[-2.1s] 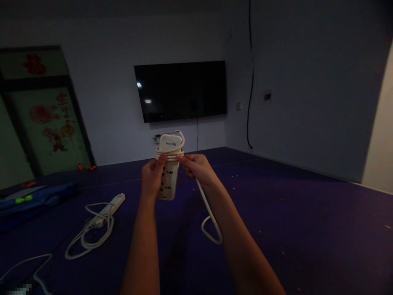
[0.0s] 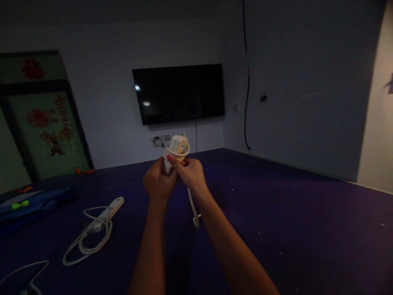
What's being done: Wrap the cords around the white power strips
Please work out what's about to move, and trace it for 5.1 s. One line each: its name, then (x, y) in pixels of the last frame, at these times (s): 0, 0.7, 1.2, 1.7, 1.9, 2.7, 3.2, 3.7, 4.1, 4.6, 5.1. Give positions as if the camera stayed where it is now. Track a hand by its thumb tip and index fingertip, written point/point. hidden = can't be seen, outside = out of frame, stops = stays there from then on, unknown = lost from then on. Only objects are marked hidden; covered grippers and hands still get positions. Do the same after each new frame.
white Philips power strip with cord: (173, 157) (171, 165) (162, 166) (161, 164) (160, 164) (157, 162) (166, 161) (176, 163) (177, 163) (168, 161) (177, 159)
right hand: (168, 158)/(176, 171) (166, 160)/(173, 168) (178, 159)/(177, 160) (176, 158)/(175, 164) (178, 159)/(175, 167) (166, 161)/(170, 177) (172, 155)/(179, 174) (185, 151)/(187, 166) (186, 151)/(187, 166) (188, 157)/(183, 165) (180, 152)/(186, 171)

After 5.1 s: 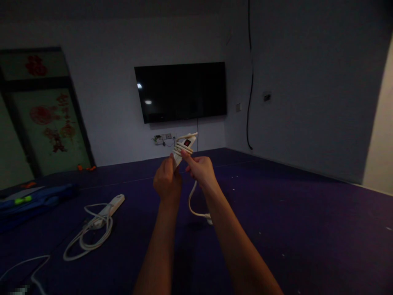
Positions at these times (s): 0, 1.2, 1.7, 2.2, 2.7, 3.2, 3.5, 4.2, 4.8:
white Philips power strip with cord: (178, 157) (173, 166) (171, 166) (169, 164) (164, 162) (150, 164) (155, 163) (161, 159) (160, 160)
left hand: (179, 163)/(173, 157) (164, 155)/(176, 164) (167, 156)/(172, 168) (167, 157)/(167, 168) (167, 159)/(163, 165) (157, 160)/(144, 166) (162, 162)/(152, 164) (166, 165)/(151, 154) (159, 165)/(152, 163)
right hand: (181, 151)/(187, 170) (177, 155)/(183, 170) (177, 155)/(183, 169) (177, 155)/(179, 168) (178, 155)/(174, 164) (163, 165)/(165, 170) (160, 166)/(160, 172) (165, 165)/(161, 170) (163, 173)/(156, 171)

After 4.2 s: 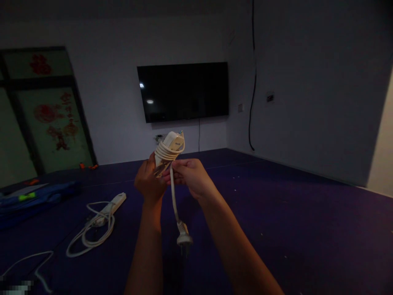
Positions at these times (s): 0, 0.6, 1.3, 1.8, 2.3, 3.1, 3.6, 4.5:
white Philips power strip with cord: (164, 158) (163, 159) (172, 161) (187, 183) (201, 202) (181, 188) (181, 166) (173, 159)
left hand: (168, 164)/(154, 153) (161, 164)/(154, 162) (167, 169)/(168, 172) (199, 191)/(192, 181) (209, 217)/(194, 203) (186, 202)/(181, 190) (187, 175)/(171, 155) (176, 156)/(175, 154)
right hand: (168, 165)/(164, 169) (166, 172)/(159, 170) (163, 166)/(167, 162) (182, 172)/(184, 172) (195, 177)/(202, 180) (186, 180)/(183, 174) unknown

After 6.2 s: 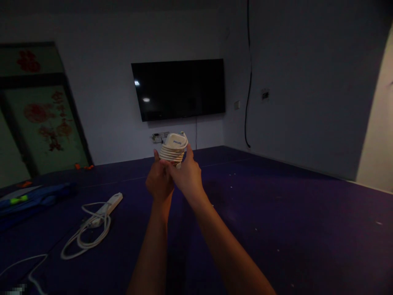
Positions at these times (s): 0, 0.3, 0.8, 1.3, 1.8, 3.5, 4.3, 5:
white Philips power strip with cord: (170, 159) (184, 158) (229, 185) (253, 192) stops
white power strip with blue sockets and cord: (106, 210) (106, 210) (106, 210) (106, 210) (106, 210) (113, 208) (173, 206) (197, 209)
left hand: (170, 161)/(154, 152) (183, 164)/(173, 153) (193, 180)/(186, 168) (155, 170)/(152, 163) (146, 171)/(144, 165) (117, 213)/(109, 214) (168, 213)/(176, 210) (158, 218)/(171, 218)
right hand: (163, 161)/(187, 144) (174, 160)/(200, 146) (219, 179)/(230, 176) (244, 186)/(252, 184) (255, 187)/(263, 190) (189, 153)/(188, 157) (179, 213)/(176, 208) (194, 207)/(195, 211)

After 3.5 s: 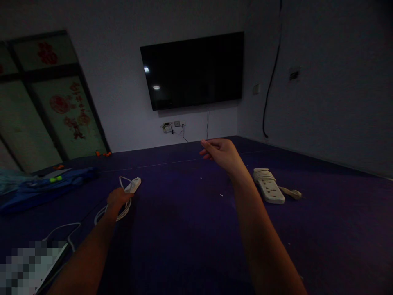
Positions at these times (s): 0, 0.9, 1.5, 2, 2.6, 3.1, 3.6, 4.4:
white power strip with blue sockets and cord: (129, 191) (183, 193) (207, 197) (203, 197) (200, 198) stops
left hand: (133, 195)/(126, 196) (178, 198)/(186, 197) (169, 202)/(181, 204) (168, 198)/(183, 209) (167, 198)/(184, 208) (168, 202)/(176, 198) (176, 213)/(194, 216) (167, 205)/(167, 215)
right hand: (200, 142)/(199, 147) (188, 199)/(185, 195) (204, 195)/(204, 199) (203, 195)/(204, 198) (206, 195)/(206, 199) (172, 226)/(175, 238) (190, 223)/(191, 224) (193, 224)/(189, 224)

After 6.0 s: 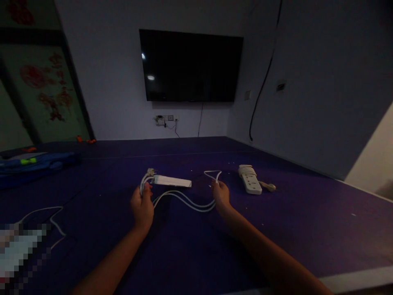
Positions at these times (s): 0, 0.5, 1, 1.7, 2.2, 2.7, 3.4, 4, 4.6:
white power strip with blue sockets and cord: (172, 182) (161, 187) (156, 187) (167, 187) (168, 188) (168, 188) (168, 188) (169, 187) (132, 145)
left hand: (147, 183)/(151, 190) (128, 180)/(133, 188) unknown

